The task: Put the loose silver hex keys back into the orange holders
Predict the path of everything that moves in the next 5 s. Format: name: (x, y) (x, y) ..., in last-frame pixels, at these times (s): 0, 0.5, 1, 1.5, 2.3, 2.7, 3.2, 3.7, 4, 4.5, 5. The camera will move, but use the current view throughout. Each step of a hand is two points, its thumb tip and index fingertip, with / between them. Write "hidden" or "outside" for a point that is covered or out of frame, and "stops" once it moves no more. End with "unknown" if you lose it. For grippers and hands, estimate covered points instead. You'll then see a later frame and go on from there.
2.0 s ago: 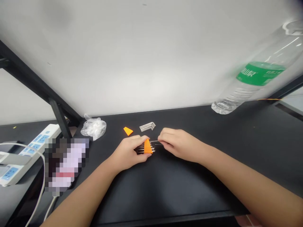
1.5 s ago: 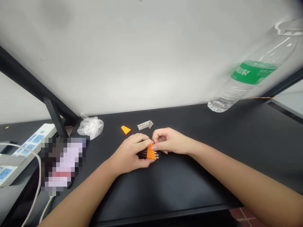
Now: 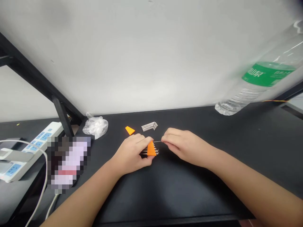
larger orange hex key holder: (151, 149) (154, 154) (154, 160) (152, 158) stops
smaller orange hex key holder: (130, 131) (130, 131) (130, 131) (130, 132) (136, 126) (139, 124) (142, 124) (142, 122) (139, 124) (137, 123) (137, 121)
silver hex key: (149, 124) (149, 124) (149, 124) (149, 124) (152, 121) (147, 123) (143, 126) (142, 125) (143, 126) (140, 124) (140, 122)
silver hex key: hidden hidden hidden hidden hidden hidden hidden hidden hidden (153, 124) (147, 119)
left hand: (150, 154)/(153, 145) (153, 159)/(157, 153) (155, 168)/(150, 161) (137, 136)/(135, 130) (137, 132)/(138, 120) (139, 130)/(141, 117) (143, 130)/(145, 115) (143, 129)/(144, 113) (139, 130)/(142, 115) (138, 128)/(141, 118) (138, 126)/(140, 114)
right hand: (168, 144)/(163, 148) (167, 151)/(161, 156) (159, 141)/(161, 144) (155, 124)/(152, 124) (160, 124)/(156, 123) (156, 123)/(151, 125) (153, 130)/(145, 132) (151, 128)/(147, 129) (151, 126)/(147, 127) (161, 127)/(160, 128) (155, 120)/(154, 121)

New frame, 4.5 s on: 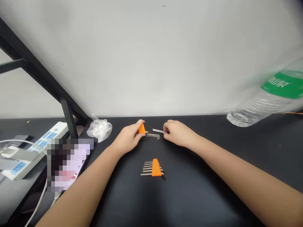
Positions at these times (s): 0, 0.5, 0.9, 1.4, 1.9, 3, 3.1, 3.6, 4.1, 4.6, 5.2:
smaller orange hex key holder: (142, 129) (141, 127) (142, 127) (143, 130) (152, 137) (148, 132) (146, 131) (139, 129) (142, 131) stops
silver hex key: (159, 130) (153, 126) (151, 128) (152, 130) (158, 138) hidden hidden hidden hidden hidden hidden
silver hex key: (159, 131) (160, 134) (160, 134) (160, 134) hidden hidden (155, 133) (157, 130) (149, 131) (146, 132) hidden
small silver hex key: hidden hidden hidden hidden hidden hidden hidden (153, 135) (153, 135) (153, 135) (160, 135)
left hand: (143, 134)/(146, 124) (143, 132)/(145, 120) (143, 132)/(145, 120) (146, 135)/(147, 125) (156, 144)/(153, 138) (147, 138)/(150, 124) (146, 137)/(148, 124) (142, 134)/(143, 123) (144, 136)/(146, 126) stops
right hand: (166, 134)/(166, 135) (161, 127)/(159, 128) (161, 128)/(155, 130) (162, 130)/(154, 132) (153, 144)/(159, 136) (153, 134)/(156, 143) (157, 132)/(157, 137) (165, 134)/(164, 135) (157, 133)/(151, 135) (161, 132)/(159, 133) (169, 138)/(169, 138)

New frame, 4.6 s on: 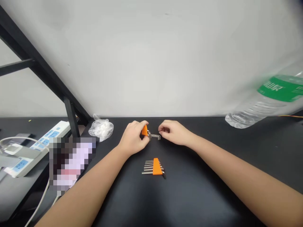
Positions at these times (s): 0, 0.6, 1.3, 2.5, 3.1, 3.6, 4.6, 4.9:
smaller orange hex key holder: (145, 131) (146, 131) (146, 131) (146, 130) (148, 131) (149, 133) (152, 131) (145, 125)
small silver hex key: (156, 135) (161, 135) (153, 129) hidden hidden hidden hidden hidden
small silver hex key: hidden (156, 136) (156, 136) (162, 133) (154, 128) (155, 129) hidden hidden
left hand: (146, 136)/(149, 126) (146, 137)/(149, 125) (147, 137)/(149, 125) (143, 132)/(149, 121) (146, 135)/(151, 123) (150, 138)/(155, 127) (153, 136)/(156, 123) (146, 131)/(147, 119)
right hand: (162, 132)/(160, 133) (170, 138)/(170, 138) (162, 131)/(159, 134) (170, 137)/(170, 138) (162, 131)/(162, 134) (160, 132)/(160, 134) (159, 125)/(161, 133) (163, 137)/(161, 138)

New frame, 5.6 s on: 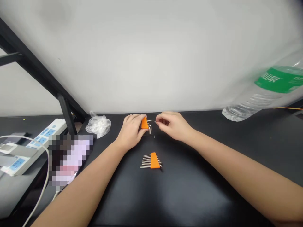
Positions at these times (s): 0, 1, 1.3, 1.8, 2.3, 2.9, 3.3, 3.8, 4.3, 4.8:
smaller orange hex key holder: (144, 124) (149, 128) (151, 130) (150, 130) (149, 128) (144, 124) (146, 125) (148, 127) (149, 127) (146, 130)
tiny silver hex key: (150, 136) hidden hidden hidden hidden (155, 125) (152, 121) (152, 123) hidden hidden
left hand: (146, 129)/(148, 117) (151, 134)/(154, 121) (154, 136)/(156, 123) (153, 136)/(156, 122) (150, 133)/(153, 120) (145, 128)/(147, 116) (147, 130)/(150, 118) (148, 132)/(152, 119) (150, 133)/(153, 122) (149, 135)/(152, 125)
right hand: (160, 123)/(158, 125) (157, 126)/(155, 128) (154, 129)/(156, 129) (155, 128)/(155, 135) (154, 124)/(155, 132) (163, 131)/(162, 131) (160, 125)/(158, 126) (158, 124)/(155, 126) (151, 125)/(152, 128) (150, 130)/(149, 132)

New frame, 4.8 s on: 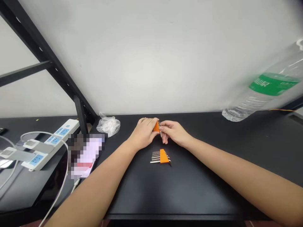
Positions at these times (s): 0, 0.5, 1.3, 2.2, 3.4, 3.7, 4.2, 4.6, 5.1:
larger orange hex key holder: (164, 156) (164, 156) (165, 145) (165, 134) (160, 132) stops
smaller orange hex key holder: (156, 127) (156, 126) (147, 121) stops
bunch of thick silver hex keys: hidden hidden hidden (160, 137) (176, 131) (177, 142) (181, 144) (181, 142) (176, 141)
left hand: (158, 132)/(160, 123) (157, 131)/(159, 120) (152, 124)/(152, 120) (168, 140)/(167, 132) (163, 139)/(157, 136) stops
right hand: (159, 127)/(158, 129) (161, 132)/(164, 133) (164, 151)/(159, 139) (169, 140)/(165, 128) (179, 120)/(187, 132) (172, 130)/(185, 137) (174, 132)/(183, 137) (188, 141)/(189, 141) (182, 138)/(175, 136)

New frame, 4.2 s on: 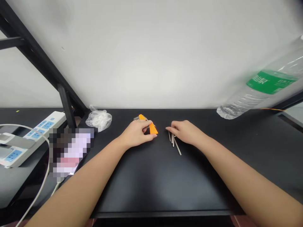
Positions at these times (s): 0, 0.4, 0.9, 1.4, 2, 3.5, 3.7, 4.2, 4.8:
larger orange hex key holder: (153, 129) (154, 130) (154, 130) (160, 133) (161, 139) (151, 128) stops
bunch of thick silver hex keys: (174, 141) (174, 139) (168, 138) hidden hidden (160, 140) (160, 141) (165, 137) (165, 137)
bunch of thin silver hex keys: hidden hidden hidden (163, 129) (163, 134) (161, 137) (161, 137) (160, 135) hidden
long thick silver hex key: hidden hidden hidden hidden hidden (157, 142) (157, 142) (160, 141) (161, 131)
left hand: (155, 136)/(150, 134) (155, 136)/(150, 134) (156, 136)/(150, 134) (162, 141)/(155, 136) (162, 146)/(158, 139) (152, 134)/(148, 130) (152, 134)/(148, 130) (147, 133)/(149, 129) (151, 133)/(147, 131)
right hand: (167, 128)/(176, 133) (181, 138)/(182, 138) (175, 135)/(168, 132) (166, 140)/(162, 135) (161, 134)/(166, 142) (168, 140)/(166, 139) (169, 142)/(167, 140) (170, 142)/(169, 144) (172, 131)/(168, 134)

